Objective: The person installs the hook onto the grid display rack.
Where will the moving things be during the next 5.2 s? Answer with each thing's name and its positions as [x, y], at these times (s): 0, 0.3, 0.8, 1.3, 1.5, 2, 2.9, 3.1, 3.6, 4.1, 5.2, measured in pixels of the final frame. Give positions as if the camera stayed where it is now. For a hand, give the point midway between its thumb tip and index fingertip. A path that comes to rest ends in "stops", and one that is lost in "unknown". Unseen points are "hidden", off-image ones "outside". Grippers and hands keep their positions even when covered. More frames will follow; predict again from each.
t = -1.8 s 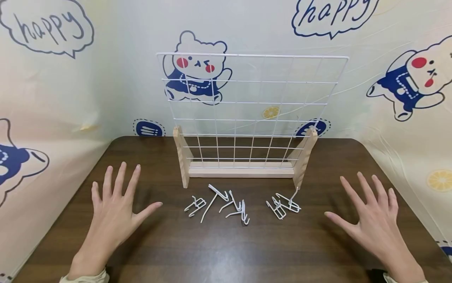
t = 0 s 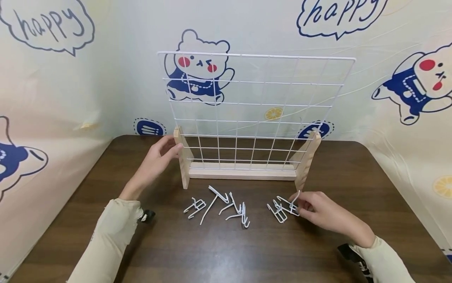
long white wire hook: [290, 205] [287, 206] [287, 207] [287, 208] [287, 201] [293, 190] [299, 187] [298, 186] [298, 182] [297, 175] [318, 148]
right hand: [287, 206] [281, 209] [279, 209] [280, 209] [282, 203] [288, 190] [295, 188] [296, 183] [296, 179] [294, 176] [311, 153]

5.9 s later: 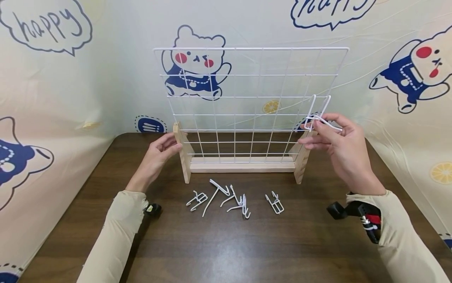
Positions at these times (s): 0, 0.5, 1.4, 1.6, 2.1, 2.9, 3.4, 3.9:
long white wire hook: [317, 116] [322, 102] [323, 95] stops
right hand: [310, 122] [315, 107] [312, 102] [310, 111] [308, 128] [300, 143] [287, 157] [278, 174]

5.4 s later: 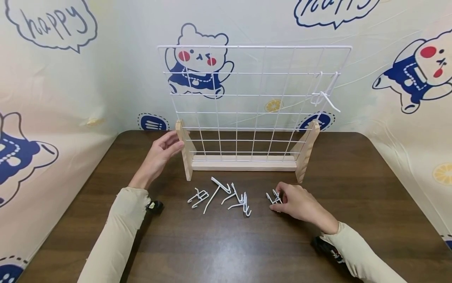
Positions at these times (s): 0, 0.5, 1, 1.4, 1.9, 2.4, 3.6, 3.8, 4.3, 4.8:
short white wire hook: [275, 199] [275, 197] [276, 198] [276, 199] [277, 198] [275, 187] [276, 179] [277, 177] [279, 174] [279, 169]
right hand: [267, 203] [270, 206] [271, 206] [271, 206] [273, 205] [271, 193] [270, 182] [272, 179] [272, 174] [273, 170]

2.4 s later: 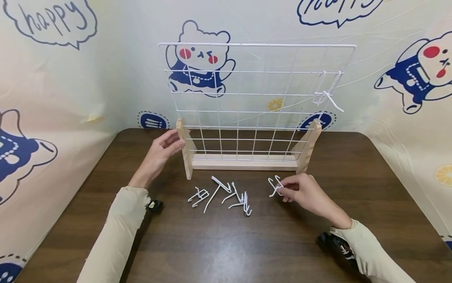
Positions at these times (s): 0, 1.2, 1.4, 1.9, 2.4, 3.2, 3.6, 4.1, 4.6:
short white wire hook: [276, 186] [277, 179] [278, 177] [280, 174] [281, 169] [280, 153] [279, 143] [278, 131] [277, 117]
right hand: [272, 192] [271, 181] [272, 179] [273, 174] [274, 170] [272, 154] [273, 145] [270, 133] [270, 118]

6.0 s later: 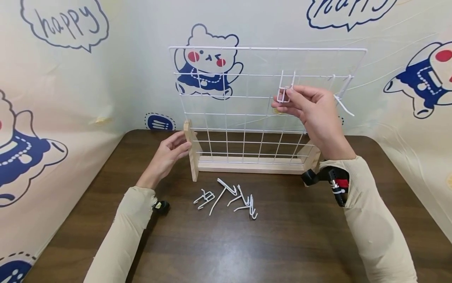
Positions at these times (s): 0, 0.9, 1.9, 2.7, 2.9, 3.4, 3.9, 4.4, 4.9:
right hand: [277, 89] [273, 110] [265, 150] [259, 168] [255, 172] [246, 184] [247, 190] [245, 196] [245, 200]

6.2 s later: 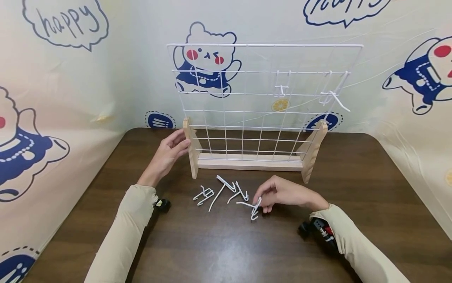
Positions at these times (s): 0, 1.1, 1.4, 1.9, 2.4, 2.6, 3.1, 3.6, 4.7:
short white wire hook: [254, 208] [251, 208] [248, 195] [252, 184] [255, 174] [253, 170] [251, 157] [247, 146] [237, 105]
right hand: [250, 205] [248, 204] [250, 194] [251, 187] [253, 179] [252, 177] [249, 162] [245, 151] [235, 112]

